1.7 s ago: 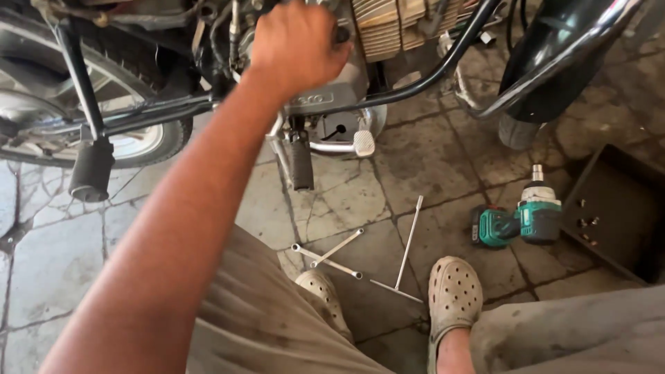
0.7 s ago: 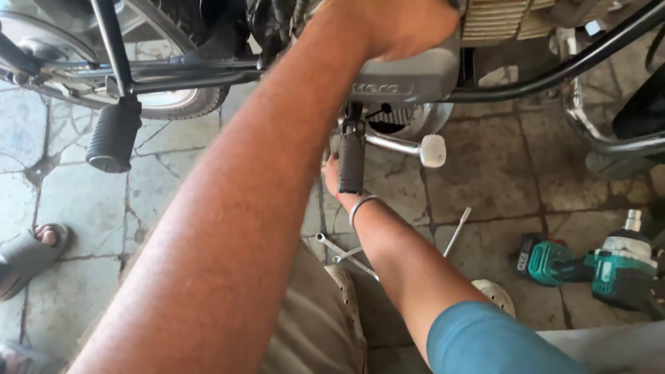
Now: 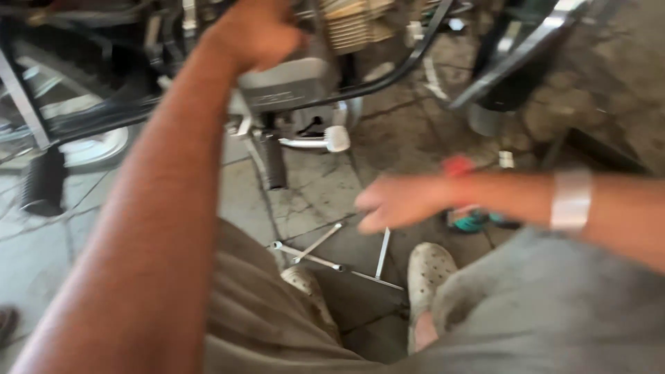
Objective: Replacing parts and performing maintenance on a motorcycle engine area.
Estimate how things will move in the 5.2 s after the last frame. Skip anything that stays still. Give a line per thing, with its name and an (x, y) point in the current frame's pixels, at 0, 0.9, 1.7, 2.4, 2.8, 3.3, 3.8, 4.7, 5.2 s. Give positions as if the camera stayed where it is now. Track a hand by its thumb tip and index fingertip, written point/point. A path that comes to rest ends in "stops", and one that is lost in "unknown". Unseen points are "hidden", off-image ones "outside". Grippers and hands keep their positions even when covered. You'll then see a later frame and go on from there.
short silver ring spanner: (318, 242) (318, 242) (318, 242) (318, 242) (318, 242) (318, 242) (325, 253) (470, 108) (433, 41)
left hand: (300, 43)/(290, 32) (296, 40)/(282, 33) (309, 18)/(287, 26) (323, 156)/(326, 163) (320, 202)/(334, 210) (288, 221)/(304, 226) (237, 207)/(250, 211) (403, 181)/(395, 179) (350, 45)/(349, 46)
right hand: (367, 222)/(369, 210) (615, 129)/(608, 131) (364, 249)/(371, 245) (369, 260)/(381, 256) (363, 247)/(376, 246) (352, 239)/(355, 223) (325, 251)/(328, 243) (430, 113)/(434, 108) (379, 130)/(427, 125)

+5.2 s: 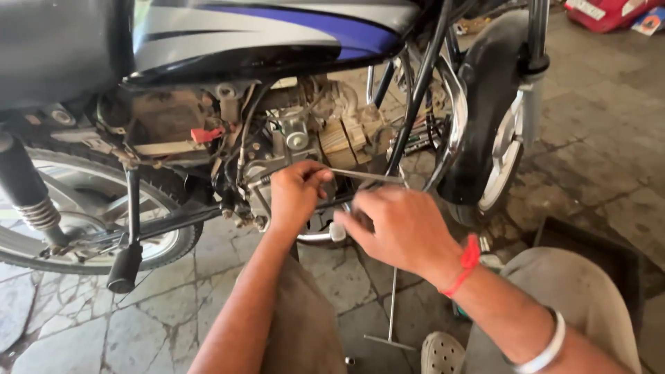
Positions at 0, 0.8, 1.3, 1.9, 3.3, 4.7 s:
short silver ring spanner: (364, 175) (352, 85) (338, 83) (345, 93) (360, 118) (336, 112)
left hand: (329, 173)/(329, 173) (299, 146)/(293, 146) (301, 147)/(295, 152) (302, 148)/(294, 155) stops
right hand: (342, 222)/(371, 216) (350, 104)/(349, 94) (343, 102)/(346, 107) (349, 123)/(355, 123) (343, 96)/(347, 94) (340, 103)/(343, 100)

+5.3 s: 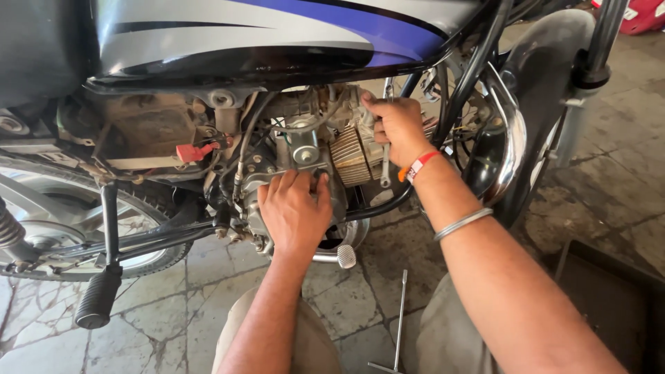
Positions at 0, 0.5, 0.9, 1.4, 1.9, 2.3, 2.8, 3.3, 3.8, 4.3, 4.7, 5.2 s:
short silver ring spanner: (387, 154) (382, 152) (377, 150) (376, 148) (383, 155) (383, 154) (372, 156) (366, 154) (365, 158) (392, 151) (340, 160) (340, 170)
left hand: (322, 177)/(311, 186) (322, 177)/(311, 185) (322, 179)/(311, 186) (323, 179)/(312, 188) (323, 179)/(312, 186) (322, 178)/(311, 186) (323, 178)/(312, 185) (324, 178)/(313, 186) (325, 178)/(314, 186) (325, 176)/(314, 174) (302, 163)/(307, 161) (327, 176)/(348, 207)
right hand: (365, 97)/(368, 107) (373, 96)/(375, 102) (368, 101)/(367, 104) (369, 99)/(371, 103) (369, 95)/(373, 103) (371, 97)/(374, 103) (373, 95)/(370, 104) (368, 98)/(365, 96) (371, 108)/(368, 105) (385, 94)/(387, 104) (332, 163)/(335, 170) (328, 164)/(335, 180)

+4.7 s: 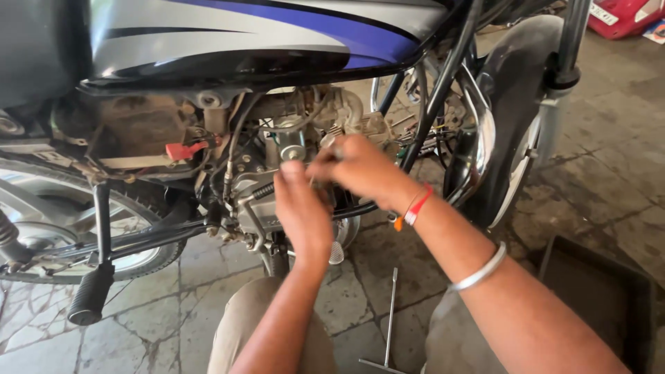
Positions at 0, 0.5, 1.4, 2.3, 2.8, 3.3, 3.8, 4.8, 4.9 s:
short silver ring spanner: (326, 158) (326, 167) (359, 146) hidden hidden hidden hidden hidden hidden
left hand: (289, 161)/(295, 160) (316, 175)/(337, 204) (332, 167)/(330, 183) (338, 170)/(340, 195) (336, 172)/(338, 196) (334, 171)/(338, 196) stops
right hand: (319, 161)/(322, 167) (313, 161)/(322, 177) (365, 163)/(364, 159) (347, 32)/(339, 33) (351, 32)/(330, 31) (349, 30)/(331, 30) (333, 36)/(318, 34) (321, 67)/(324, 46) (330, 66)/(330, 54)

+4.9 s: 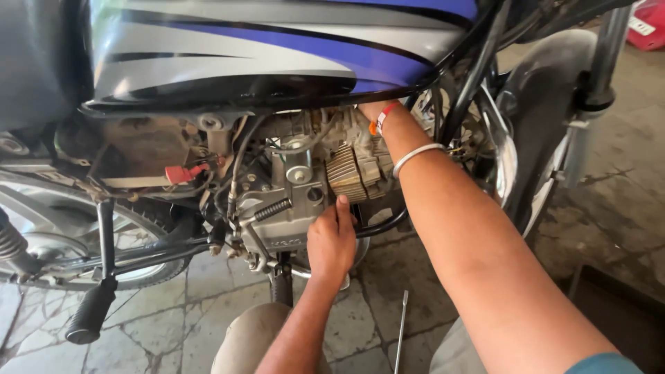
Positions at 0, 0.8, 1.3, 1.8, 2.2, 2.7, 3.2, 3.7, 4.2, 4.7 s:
left hand: (342, 196)/(349, 219) (339, 201)/(346, 227) (338, 199)/(345, 226) (338, 198)/(345, 226) (335, 199)/(343, 225) (332, 197)/(339, 221) (327, 195)/(337, 219) (324, 194)/(334, 220) stops
right hand: (345, 78)/(346, 64) (369, 66)/(369, 73) (366, 63)/(359, 70) (356, 66)/(351, 82) (368, 62)/(359, 74) (353, 78)/(351, 86) (356, 62)/(350, 71) (364, 64)/(360, 70) (365, 61)/(361, 68) (364, 60)/(354, 69)

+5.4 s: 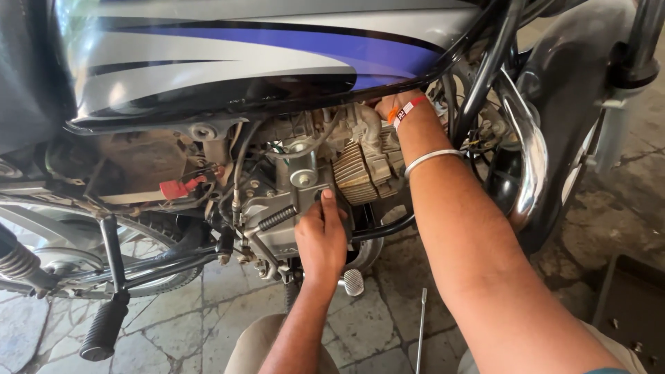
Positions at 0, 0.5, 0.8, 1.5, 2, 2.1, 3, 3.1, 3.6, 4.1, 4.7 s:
right hand: (374, 46)/(372, 59) (365, 46)/(365, 59) (366, 48)/(362, 57) (371, 46)/(365, 57) (370, 49)/(370, 63) (367, 48)/(367, 62) (365, 47)/(358, 57) (376, 46)/(368, 57) (371, 45)/(367, 60) (377, 53)/(369, 68) (368, 65)/(362, 69)

